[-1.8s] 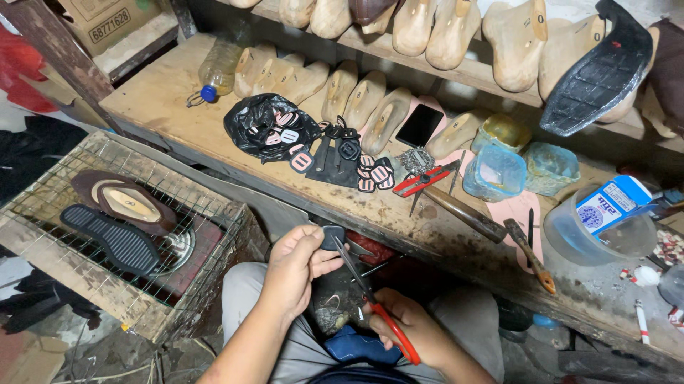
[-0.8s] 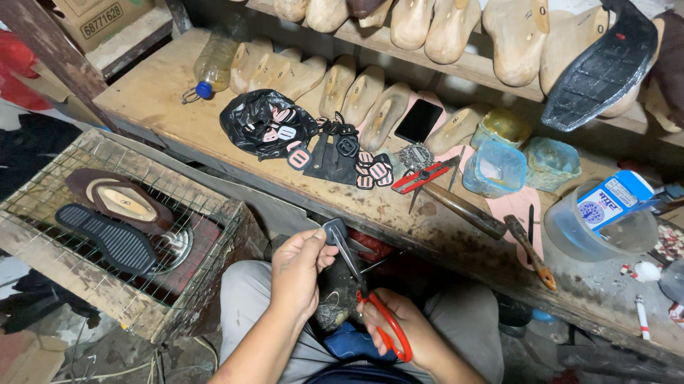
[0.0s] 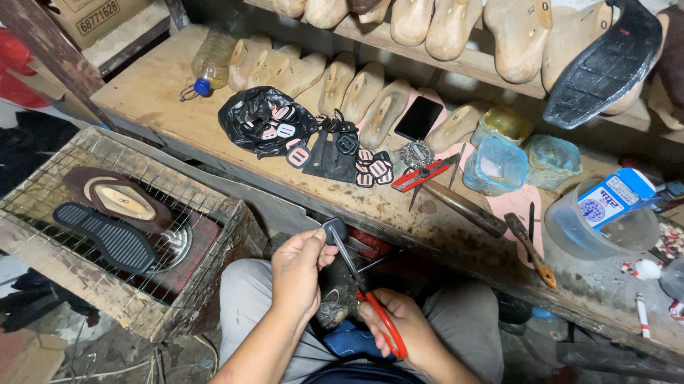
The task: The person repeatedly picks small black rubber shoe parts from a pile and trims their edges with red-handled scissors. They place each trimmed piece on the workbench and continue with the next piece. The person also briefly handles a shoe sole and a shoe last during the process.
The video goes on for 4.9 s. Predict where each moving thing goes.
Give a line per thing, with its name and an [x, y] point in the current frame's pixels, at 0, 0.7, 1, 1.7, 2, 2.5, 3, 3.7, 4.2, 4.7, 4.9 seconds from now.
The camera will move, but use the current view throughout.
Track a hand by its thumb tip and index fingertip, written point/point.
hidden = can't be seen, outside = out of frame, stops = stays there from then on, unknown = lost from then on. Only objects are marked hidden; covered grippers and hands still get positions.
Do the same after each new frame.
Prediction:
red-handled scissors: [364, 292] [366, 298] [369, 298] [375, 302] [377, 307] [376, 303] [377, 306] [384, 306] [385, 302] [380, 301] [377, 300]
small black rubber buckle piece: [335, 230] [338, 235] [335, 237] [338, 243] [339, 242] [337, 241] [335, 244] [339, 239] [338, 235] [343, 245] [341, 243]
left hand: [320, 234]/[329, 233] [328, 235]/[335, 235] [324, 233]/[328, 232] [328, 235]/[338, 243] [329, 239]/[336, 243] [327, 233]/[336, 235] [325, 230]/[333, 237] [327, 230]/[333, 235] [326, 238]/[330, 232] [328, 246]/[335, 239] [328, 248]/[333, 239]
right hand: [363, 306]/[369, 318] [366, 312]/[359, 315] [375, 309]/[363, 318] [376, 316]/[372, 322] [374, 324]/[378, 328] [378, 320]/[368, 319] [368, 328]/[377, 314] [381, 321]/[385, 322] [381, 322]/[394, 305] [377, 323]/[388, 299] [372, 322]/[386, 304]

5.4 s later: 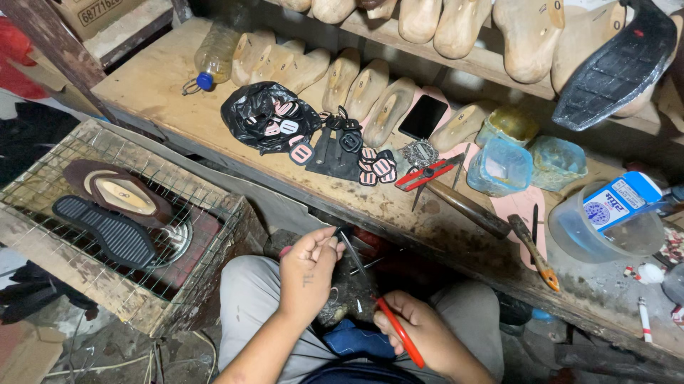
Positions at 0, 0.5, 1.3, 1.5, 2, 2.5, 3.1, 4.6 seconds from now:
red-handled scissors: [378, 299] [379, 299] [376, 296] [377, 296] [378, 300] [444, 230] [507, 226] [544, 237]
small black rubber buckle piece: [341, 233] [341, 232] [340, 231] [340, 232] [341, 235] [306, 245] [313, 248] [368, 260]
left hand: [333, 243]/[336, 230] [329, 239]/[334, 230] [328, 239]/[333, 229] [328, 240]/[333, 231] [330, 244]/[335, 234] [302, 242]/[304, 233] [314, 250]/[313, 237] [364, 271]/[371, 255]
right hand: [377, 316]/[376, 317] [382, 312]/[372, 315] [377, 309]/[376, 318] [378, 309]/[375, 314] [376, 312]/[375, 319] [444, 251]/[463, 241] [503, 247]/[521, 251] [374, 262]/[371, 246]

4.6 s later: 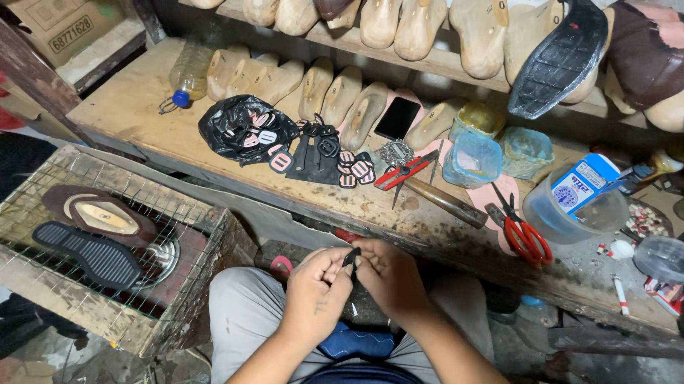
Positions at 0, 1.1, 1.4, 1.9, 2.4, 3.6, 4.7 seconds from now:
small black rubber buckle piece: [352, 259] [356, 251] [355, 251] [349, 256] [349, 256] [342, 233] [364, 215]
wooden-handled hammer: [445, 201] [445, 201] [445, 201] [445, 201] [445, 201] [445, 201] [419, 205]
left hand: [347, 270]/[353, 254] [356, 274]/[353, 240] [345, 261]/[356, 251] [341, 260]/[353, 254] [344, 267]/[348, 262] [335, 240]/[339, 232] [362, 226]/[363, 216]
right hand: [359, 261]/[355, 246] [371, 256]/[363, 251] [357, 262]/[347, 262] [362, 255]/[361, 246] [358, 264]/[361, 254] [407, 210]/[414, 198] [407, 228]/[413, 209]

